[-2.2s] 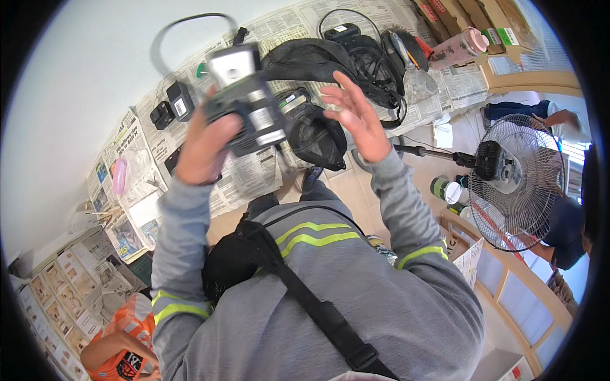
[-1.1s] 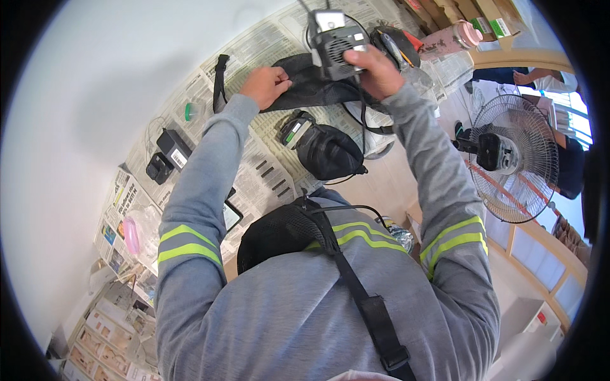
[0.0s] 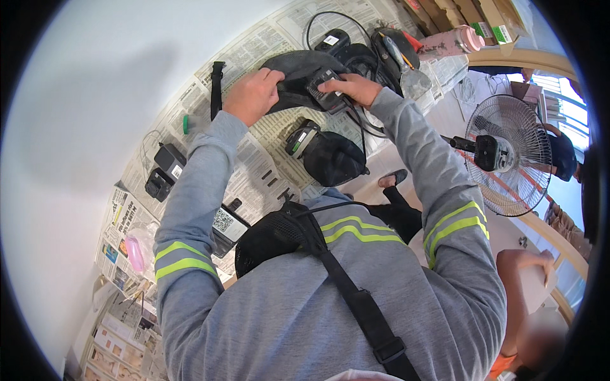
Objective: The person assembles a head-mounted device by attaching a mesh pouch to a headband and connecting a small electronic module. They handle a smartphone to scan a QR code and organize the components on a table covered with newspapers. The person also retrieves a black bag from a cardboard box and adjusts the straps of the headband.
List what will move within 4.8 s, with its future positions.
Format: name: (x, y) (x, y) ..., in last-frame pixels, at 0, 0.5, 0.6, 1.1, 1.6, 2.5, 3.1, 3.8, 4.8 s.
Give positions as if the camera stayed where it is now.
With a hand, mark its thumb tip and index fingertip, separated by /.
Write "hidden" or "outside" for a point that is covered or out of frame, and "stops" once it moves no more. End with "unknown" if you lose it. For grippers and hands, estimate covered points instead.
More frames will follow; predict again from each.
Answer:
electronic module with battery pack: (327, 89) (308, 86) (299, 88) (287, 92) (277, 90) (268, 104) (252, 107) hidden hidden
black mesh pouch with straps: (291, 78) (269, 87) (261, 86) (232, 91) (236, 84) (244, 101) (240, 104) (257, 99) (257, 103)
left hand: (274, 87)/(279, 76) (301, 131)/(307, 125) (292, 133)/(296, 128) (267, 120)/(266, 112) (287, 126)/(273, 122) (284, 133)/(282, 138) (220, 125)/(214, 119) (211, 128)/(210, 121) (210, 131)/(210, 125)
right hand: (323, 89)/(326, 91) (306, 78)/(299, 87) (298, 82)/(291, 86) (288, 97)/(281, 86) (285, 84)/(277, 91) (278, 115)/(265, 79) (258, 118)/(250, 86) (218, 122)/(221, 113) (323, 93)/(319, 87)

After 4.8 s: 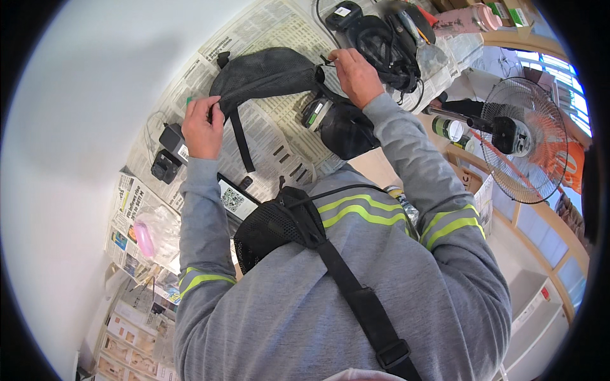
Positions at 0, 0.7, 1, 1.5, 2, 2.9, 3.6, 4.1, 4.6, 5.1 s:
black mesh pouch with straps: (267, 75) (280, 68) (276, 64) (262, 1) outside (396, 147) (428, 166) (448, 179) (493, 177) (484, 165)
black headband with green-labeled camera: (343, 127) (343, 127) (343, 127) (339, 131) (434, 167) (464, 230) (468, 234) (509, 225) (533, 207) (541, 170)
left hand: (217, 107)/(217, 100) (236, 75)/(232, 73) (259, 48)/(254, 52) outside unknown
right hand: (337, 64)/(333, 57) (353, 73)/(352, 64) (371, 97)/(377, 79) (355, 119)/(356, 108) (447, 145)/(444, 137) (471, 228)/(468, 223) (471, 235)/(468, 230) (508, 227)/(507, 222) (532, 214)/(531, 209) (543, 174)/(543, 168)

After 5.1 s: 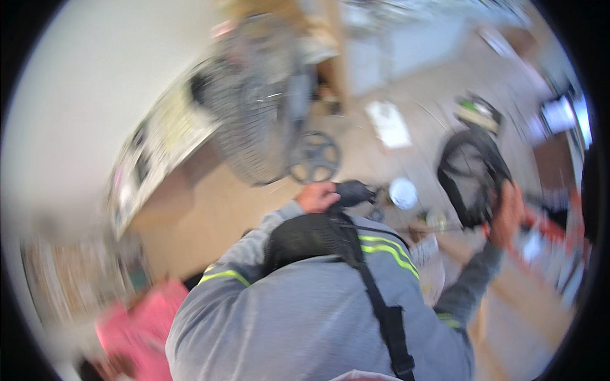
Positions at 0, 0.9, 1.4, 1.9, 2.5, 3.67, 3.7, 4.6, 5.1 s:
black mesh pouch with straps: (351, 193) (182, 280) (178, 287) (183, 278) (138, 288) stops
black headband with green-labeled camera: (472, 171) (186, 230) (171, 228) (166, 249) (122, 238) stops
black headband with white-labeled camera: (209, 99) (209, 99) (209, 99) (209, 99) (209, 99) (209, 99) (209, 99) (199, 132) (215, 130)
left hand: (338, 198)/(330, 196) (175, 289)/(178, 296) (172, 307)/(172, 306) (175, 298)/(179, 302) (168, 284)/(171, 289) (165, 259)/(173, 255) (161, 256)/(170, 253) (150, 185)/(152, 184) (153, 165)/(144, 153)
right hand: (504, 192)/(507, 183) (134, 225)/(135, 225) (122, 214)/(126, 215) (126, 222)/(125, 220) (172, 201)/(176, 203) (162, 200)/(162, 194) (161, 202)/(160, 197) (200, 138)/(196, 133) (213, 125)/(211, 121)

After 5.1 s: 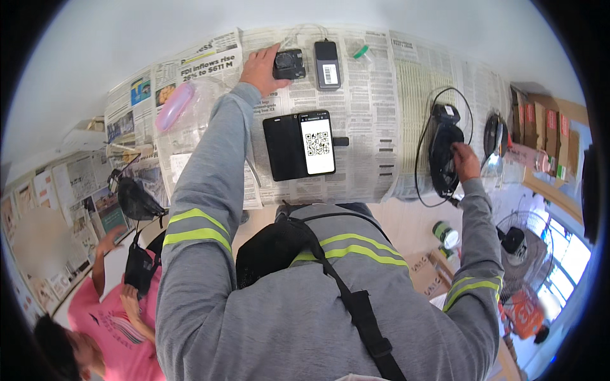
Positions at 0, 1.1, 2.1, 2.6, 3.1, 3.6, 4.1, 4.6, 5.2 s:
small black module with yellow sticker: (289, 65) (320, 48) (313, 56) (322, 68) (285, 50) (286, 41) (284, 42) (283, 45) (282, 48)
black headband cable: (424, 129) (346, 134) (344, 135) (381, 101) (339, 125) (391, 121) (374, 138) stops
left hand: (287, 82)/(277, 45) (321, 74)/(307, 46) (308, 70)/(301, 51) (313, 91)/(300, 59) (278, 67)/(269, 43) (286, 48)/(265, 38) (292, 54)/(267, 36) (280, 54)/(277, 47) (275, 53)/(277, 53)
right hand: (455, 153)/(454, 143) (336, 76)/(340, 86) (335, 75)/(342, 89) (329, 87)/(336, 98) (412, 155)/(423, 144) (422, 158)/(425, 154) (382, 176)/(394, 163) (370, 174)/(381, 161) (371, 173)/(381, 160)

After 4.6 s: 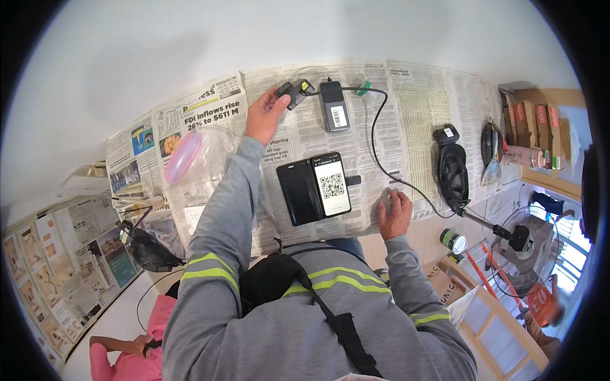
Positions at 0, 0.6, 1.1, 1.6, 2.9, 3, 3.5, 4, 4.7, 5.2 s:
right hand: (382, 204)/(391, 190) (383, 202)/(391, 189) (353, 208)/(348, 194) (351, 208)/(341, 198) (352, 201)/(341, 194) (352, 197)/(340, 189) (355, 202)/(344, 195) stops

